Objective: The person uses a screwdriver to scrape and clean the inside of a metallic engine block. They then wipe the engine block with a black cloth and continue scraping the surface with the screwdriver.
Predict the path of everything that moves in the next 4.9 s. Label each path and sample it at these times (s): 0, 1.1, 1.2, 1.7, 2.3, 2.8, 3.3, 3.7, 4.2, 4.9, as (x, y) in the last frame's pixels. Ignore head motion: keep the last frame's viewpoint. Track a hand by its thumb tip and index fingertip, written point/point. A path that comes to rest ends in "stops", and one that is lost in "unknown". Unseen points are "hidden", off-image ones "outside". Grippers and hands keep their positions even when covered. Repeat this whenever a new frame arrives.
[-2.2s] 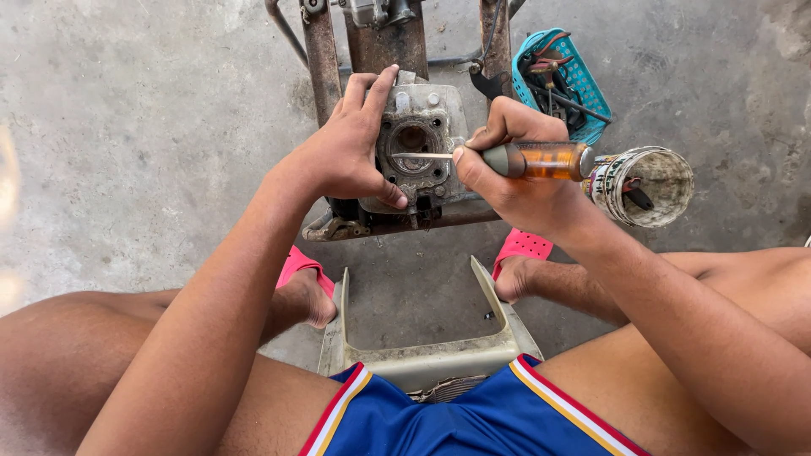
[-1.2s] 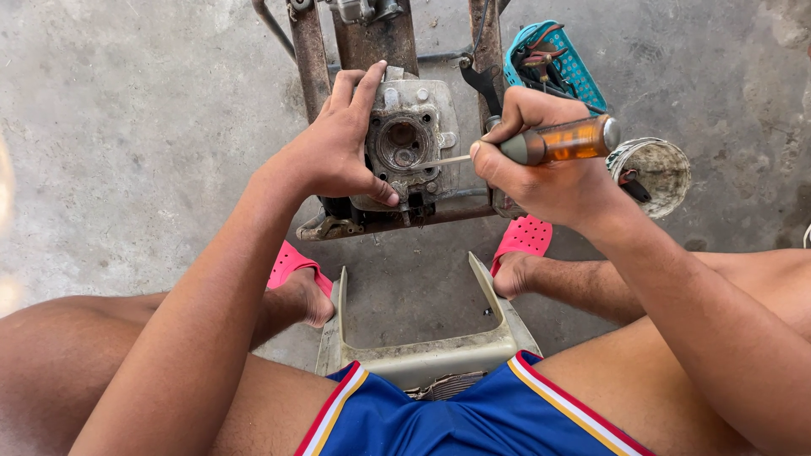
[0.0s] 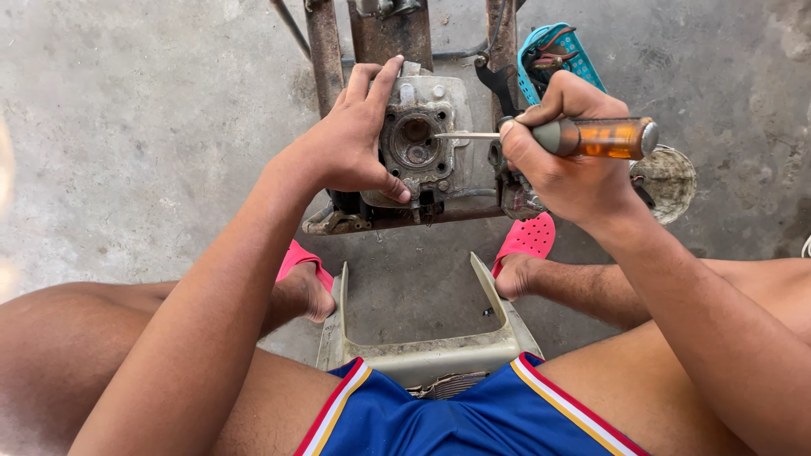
screwdriver with orange and grey handle: (545, 137) (556, 146) (547, 150) (513, 158) (536, 139) (526, 125) (516, 131) (515, 138) (521, 142) (520, 126)
right hand: (512, 130)/(543, 138) (523, 130)/(554, 150) (518, 135)/(550, 149) (485, 142)/(514, 153) (507, 125)/(539, 138) (501, 112)/(532, 113) (490, 121)/(522, 120) (487, 127)/(519, 133) (493, 133)/(522, 134) (500, 114)/(531, 109)

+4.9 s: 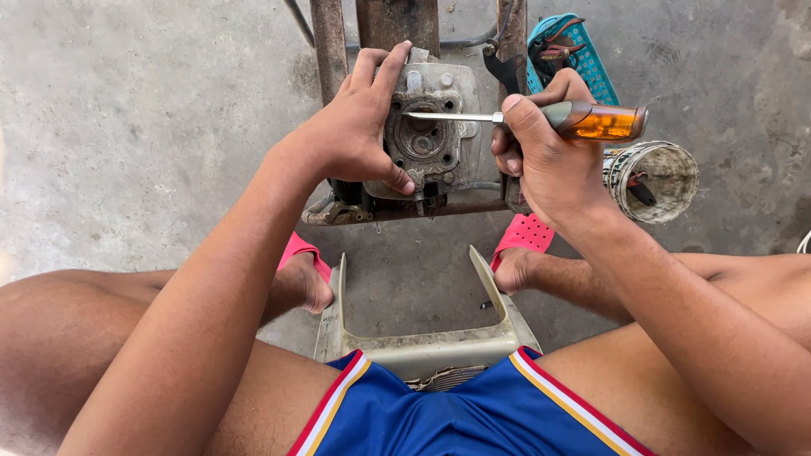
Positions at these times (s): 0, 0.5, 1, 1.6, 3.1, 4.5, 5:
screwdriver with orange and grey handle: (532, 119) (526, 125) (524, 128) (525, 126) (522, 128) (518, 147) (515, 157)
right hand: (512, 107)/(544, 103) (503, 115)/(536, 111) (500, 119)/(534, 116) (500, 120)/(533, 116) (498, 117)/(527, 112) (488, 141)/(521, 141) (481, 154)/(511, 155)

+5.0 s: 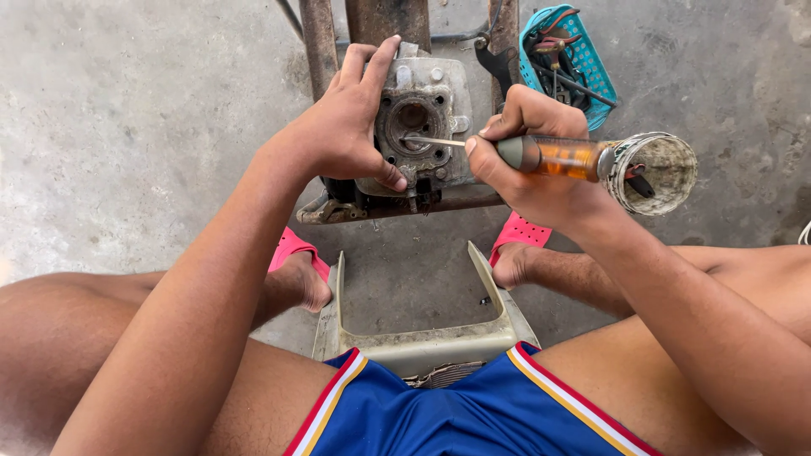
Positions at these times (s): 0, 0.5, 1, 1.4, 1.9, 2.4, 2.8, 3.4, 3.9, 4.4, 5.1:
screwdriver with orange and grey handle: (509, 151) (495, 176) (499, 149) (511, 151) (511, 146) (509, 158) (597, 104) (626, 127) (610, 183) (563, 148) (530, 133)
left hand: (395, 191)/(392, 37) (395, 190)/(389, 34) (398, 191)/(390, 37) (392, 192)/(391, 38) (392, 192)/(388, 37) (392, 193)/(389, 35) (409, 205)/(406, 101) (445, 216)/(455, 160) (453, 249)/(472, 163) (479, 250)/(488, 205) (340, 120)/(414, 109)
right hand: (475, 148)/(505, 148) (470, 160)/(496, 166) (469, 140)/(497, 145) (475, 152)/(505, 147) (477, 147)/(505, 141) (478, 159)/(499, 155) (563, 93)/(595, 96) (590, 113)/(619, 121) (549, 152)/(552, 145) (529, 171)/(547, 126) (483, 177)/(502, 140)

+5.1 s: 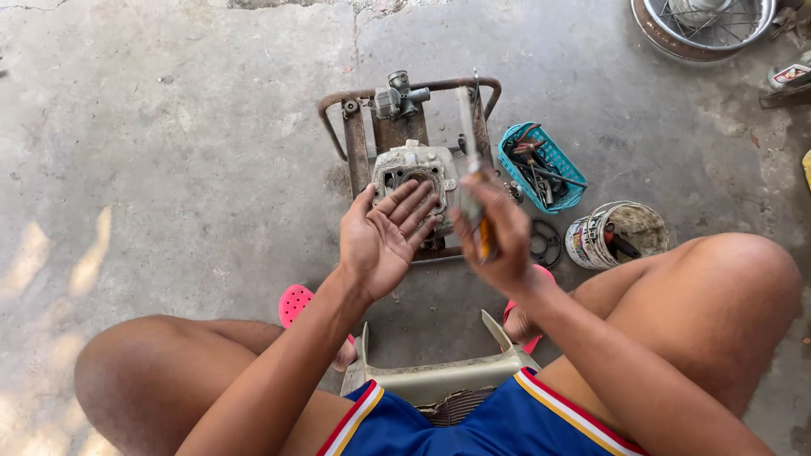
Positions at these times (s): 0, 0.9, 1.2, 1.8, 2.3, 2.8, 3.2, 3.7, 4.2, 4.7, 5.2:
screwdriver with orange and grey handle: (476, 177) (397, 200) (459, 224) (475, 195) (467, 261) (466, 257) (460, 255) (459, 257) (454, 249) stops
left hand: (367, 185)/(413, 180) (378, 173)/(413, 200) (435, 213)/(433, 181) (463, 225)/(476, 246) (406, 224)/(374, 176) (401, 237)/(373, 184) (403, 238)/(374, 183) (404, 238)/(377, 184) (402, 239)/(375, 185) (403, 237)/(375, 183) (403, 239)/(356, 175)
right hand: (454, 207)/(460, 182) (471, 203)/(479, 252) (446, 228)/(438, 220) (469, 195)/(458, 192) (468, 275)/(457, 249) (472, 275)/(458, 255) (466, 275)/(455, 253) (464, 276)/(454, 257) (460, 268)/(449, 254) (459, 272)/(449, 256) (459, 264)/(456, 253)

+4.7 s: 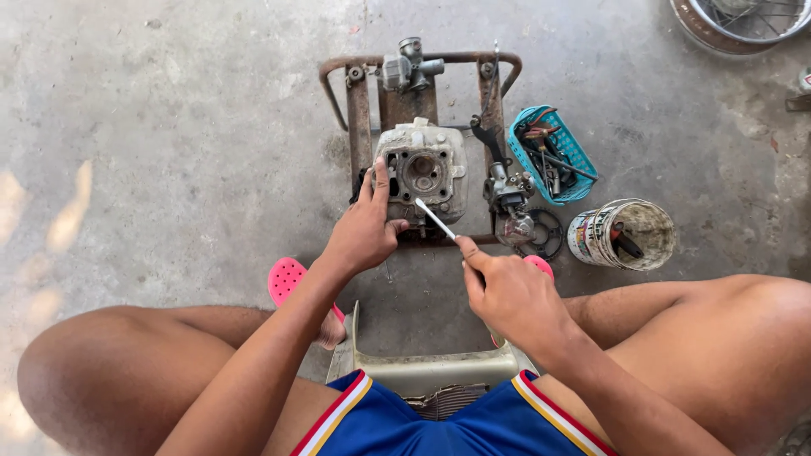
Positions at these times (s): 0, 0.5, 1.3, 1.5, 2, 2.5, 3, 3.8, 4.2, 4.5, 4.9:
screwdriver with orange and grey handle: (463, 246) (465, 243) (442, 219) (451, 228) (431, 218) stops
left hand: (406, 223)/(379, 161) (406, 226)/(358, 152) (413, 227)/(375, 162) (412, 226)/(373, 166) (414, 227)/(378, 166) (415, 225)/(378, 165) (413, 224)/(377, 164) (415, 223)/(377, 161) (417, 221)/(376, 158) stops
right hand: (468, 269)/(457, 249) (468, 260)/(464, 246) (449, 242)/(441, 220) (456, 250)/(450, 234) (434, 240)/(428, 217) (435, 244)/(424, 212) (431, 235)/(421, 210) stops

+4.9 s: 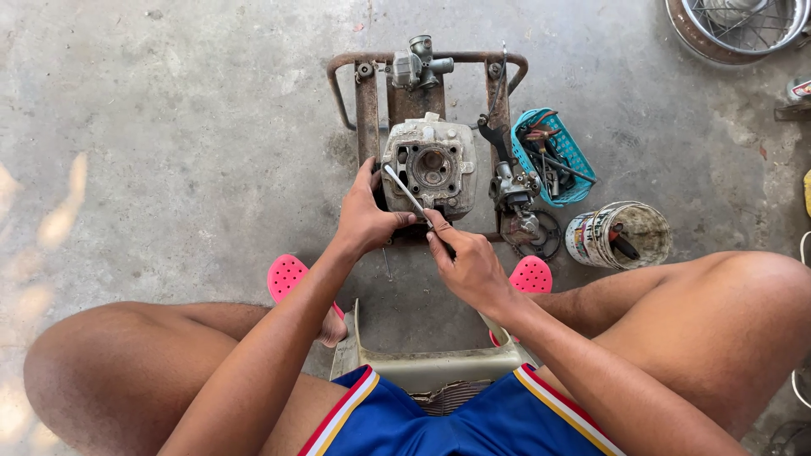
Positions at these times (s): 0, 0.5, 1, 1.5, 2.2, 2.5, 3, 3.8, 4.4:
screwdriver with orange and grey handle: (430, 222) (431, 221) (473, 220) (501, 176) (488, 186) (495, 175) (491, 117) (496, 94) hidden
grey metal engine block (cylinder head): (430, 166) (430, 166) (427, 174) (432, 167) (428, 163) (431, 164) (419, 166) (415, 152) (419, 155)
left hand: (416, 219)/(373, 159) (416, 219)/(370, 157) (401, 146)/(381, 124) (409, 139)/(395, 125) (413, 118)/(397, 114) (418, 123)/(403, 109) (413, 177)/(352, 153) (381, 209)/(352, 145) (364, 201)/(351, 202)
right hand: (431, 236)/(420, 209) (439, 227)/(427, 207) (471, 224)/(458, 239) (504, 172)/(490, 188) (486, 183)/(471, 196) (499, 164)/(478, 183) (488, 110)/(469, 129) (496, 93)/(483, 110) (412, 213)/(446, 183)

